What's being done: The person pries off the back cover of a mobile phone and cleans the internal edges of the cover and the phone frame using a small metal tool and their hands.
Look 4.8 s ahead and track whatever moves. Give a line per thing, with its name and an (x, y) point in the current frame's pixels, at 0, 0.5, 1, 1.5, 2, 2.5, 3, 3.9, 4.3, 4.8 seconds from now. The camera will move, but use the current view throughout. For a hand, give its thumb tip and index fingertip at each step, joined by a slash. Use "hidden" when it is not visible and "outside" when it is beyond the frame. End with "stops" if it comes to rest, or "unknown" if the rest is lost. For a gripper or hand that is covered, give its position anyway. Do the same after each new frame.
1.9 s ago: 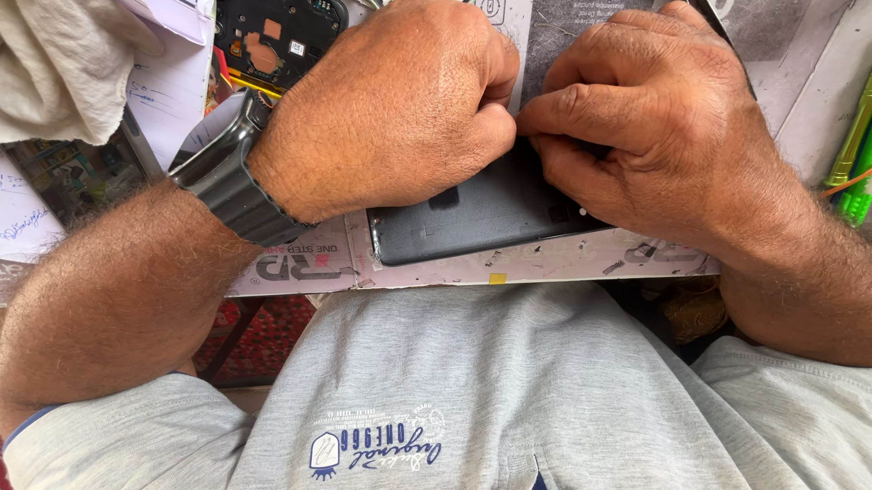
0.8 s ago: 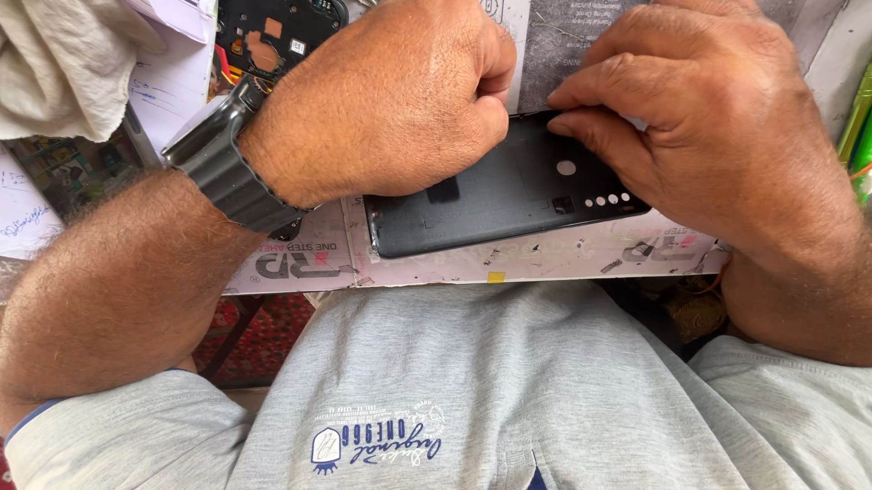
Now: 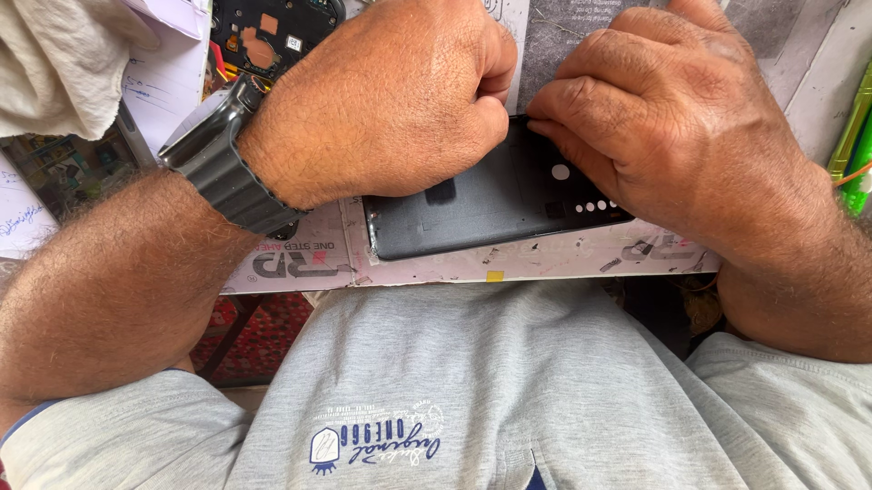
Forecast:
left hand: (481, 105)/(481, 122) (474, 106)/(481, 121) (475, 120)/(484, 123) (460, 113)/(477, 123) (463, 118)/(474, 121) (480, 98)/(486, 109) (489, 90)/(490, 108) (484, 95)/(485, 116) (473, 98)/(482, 120) (457, 109)/(474, 124)
right hand: (533, 129)/(546, 107) (529, 134)/(545, 109) (532, 142)/(538, 114) (538, 143)/(541, 114) (537, 136)/(552, 117) (543, 140)/(557, 129) (545, 131)/(565, 122) (544, 138)/(562, 128) stops

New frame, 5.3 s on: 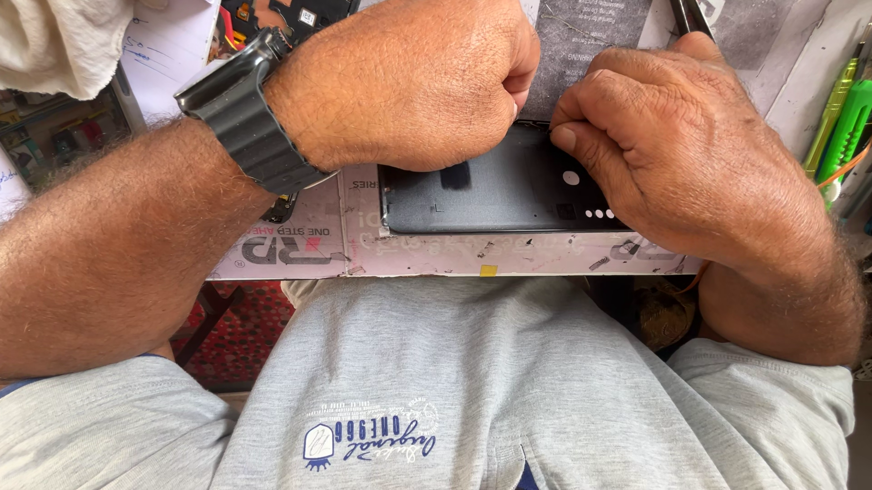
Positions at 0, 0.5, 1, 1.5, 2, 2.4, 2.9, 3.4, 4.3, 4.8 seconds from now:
black phone back cover: (512, 177) (511, 179) (509, 182) (509, 185) (505, 187) stops
left hand: (482, 104)/(495, 117) (480, 105)/(493, 118) (485, 115)/(489, 115) (484, 109)/(499, 111) (479, 122)/(489, 116) (490, 122)/(490, 118) (491, 127)/(486, 122) (492, 128)/(493, 118) (501, 136)/(496, 114) (501, 126)/(488, 123)
right hand: (555, 139)/(567, 128) (552, 134)/(562, 122) (549, 149)/(559, 132) (546, 151)/(556, 134) (541, 154)/(553, 135) (539, 156)/(550, 136) (537, 156)/(552, 142) (538, 152)/(554, 141) (542, 150)/(568, 131) (566, 149)/(568, 110)

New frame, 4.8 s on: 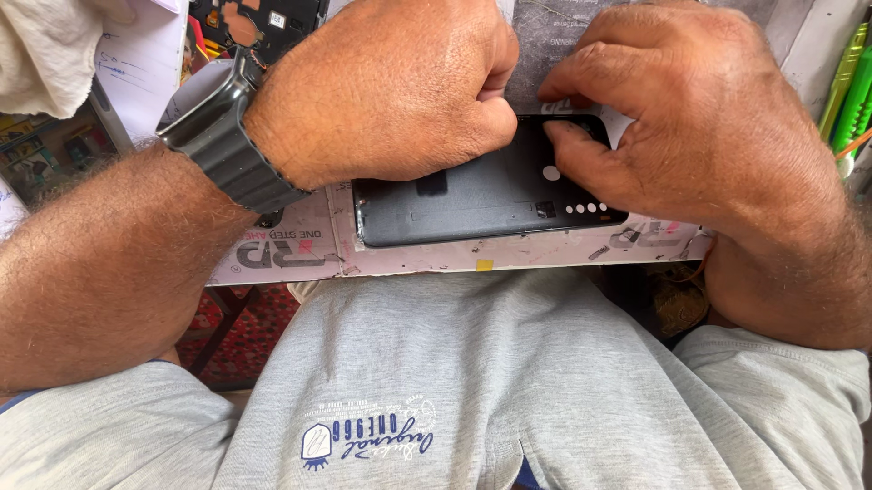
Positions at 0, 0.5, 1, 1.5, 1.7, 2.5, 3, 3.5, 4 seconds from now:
black phone back cover: (490, 178) (492, 175) (493, 174) (491, 176) (490, 178) (498, 194) (498, 201) (495, 201) (499, 194)
left hand: (487, 108)/(474, 105) (484, 103)/(472, 109) (489, 106)/(474, 103) (490, 107)/(473, 112) (491, 94)/(472, 109) (484, 89)/(490, 104) (502, 139)/(498, 131) (501, 135)/(492, 137) (499, 130)/(483, 132)
right hand: (559, 129)/(559, 87) (543, 126)/(545, 97) (538, 125)/(542, 97) (533, 123)/(542, 99) (534, 123)/(547, 97) (533, 146)/(546, 123) (538, 144)/(550, 125) (538, 140)/(549, 123) (556, 138)/(562, 115)

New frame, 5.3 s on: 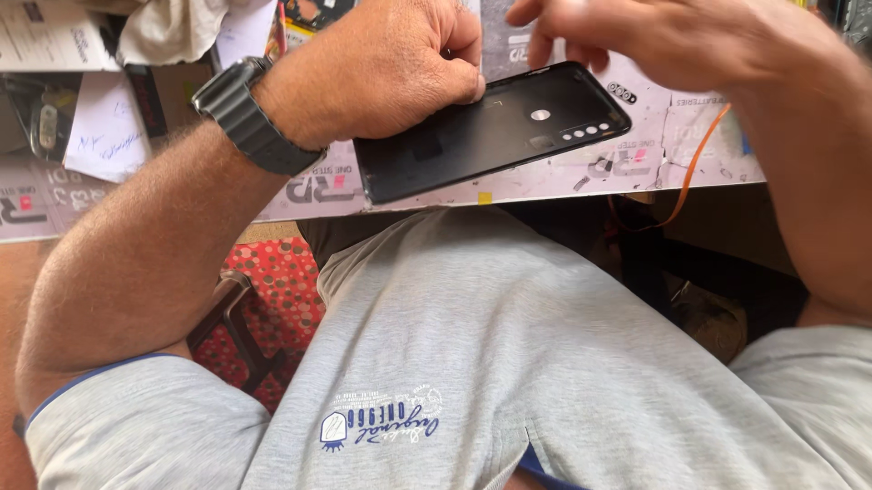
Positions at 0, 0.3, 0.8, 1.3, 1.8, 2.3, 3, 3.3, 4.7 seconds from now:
black phone back cover: (490, 132) (505, 107) (532, 118) (534, 135) (527, 140) (521, 152) (524, 149) (527, 157) (519, 167)
left hand: (477, 90)/(469, 99) (474, 63)/(463, 76) (498, 90)/(480, 115) (479, 85)/(486, 88) (480, 77)/(483, 74) (493, 97)/(487, 97) (500, 103)/(493, 113) (500, 102)/(492, 121) (497, 116)/(500, 124)
right hand: (542, 21)/(530, 21) (589, 114)/outside (586, 130)/outside (601, 136)/(553, 16) (577, 148)/(550, 15) (566, 169)/(543, 17) (586, 156)/(544, 19) (585, 172)/(555, 21) (570, 197)/(557, 32)

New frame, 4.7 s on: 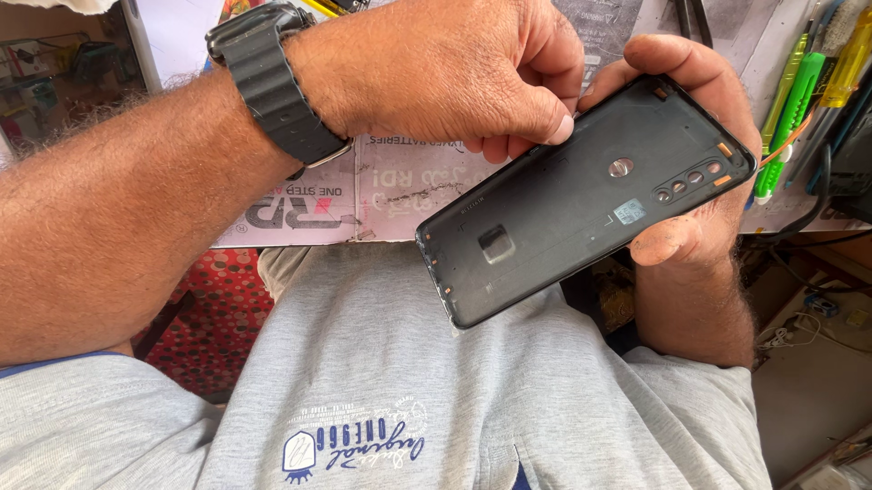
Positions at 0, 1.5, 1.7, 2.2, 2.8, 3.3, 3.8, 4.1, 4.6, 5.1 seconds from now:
black phone back cover: (572, 201) (564, 199) (568, 199) (572, 182) (542, 164) (486, 156) (515, 162) stops
metal tweezers: (692, 19) (692, 19) (692, 19) (692, 19) (692, 19) (692, 19) (692, 19) (685, 32) (728, 141) (697, 144)
left hand: (558, 132)/(553, 140) (517, 152)/(539, 141) (519, 143)/(541, 144) (511, 148)/(530, 144) (503, 119)/(519, 118) (492, 95)/(501, 92) (504, 103)/(514, 100) (492, 104)/(520, 103) (494, 100)/(506, 104) (494, 95)/(495, 100)
right hand: (652, 265)/(651, 47) (623, 263)/(646, 48) (629, 262)/(647, 49) (642, 240)/(662, 47) (845, 158)/(798, 45) (777, 173)/(792, 131) (667, 110)/(713, 51) (692, 62)/(712, 43) (646, 129)/(678, 104) (592, 156)/(620, 117)

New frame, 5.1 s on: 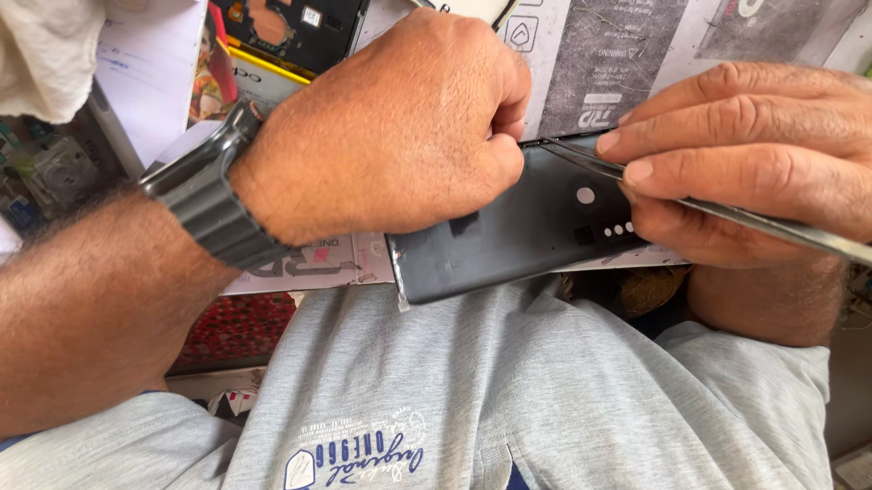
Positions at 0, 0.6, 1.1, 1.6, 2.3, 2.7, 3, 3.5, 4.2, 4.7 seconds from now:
metal tweezers: (722, 210) (704, 209) (708, 215) (712, 212) (710, 213) (707, 214) (708, 213) (707, 214) (711, 209) (709, 208)
right hand: (606, 204)/(635, 171) (597, 214)/(621, 178) (592, 215)/(623, 184) (592, 218)/(620, 179) (597, 219)/(615, 173) (595, 222)/(615, 180) (593, 223)/(615, 184) (586, 223)/(614, 182) (583, 206)/(619, 172) (581, 209)/(616, 170)

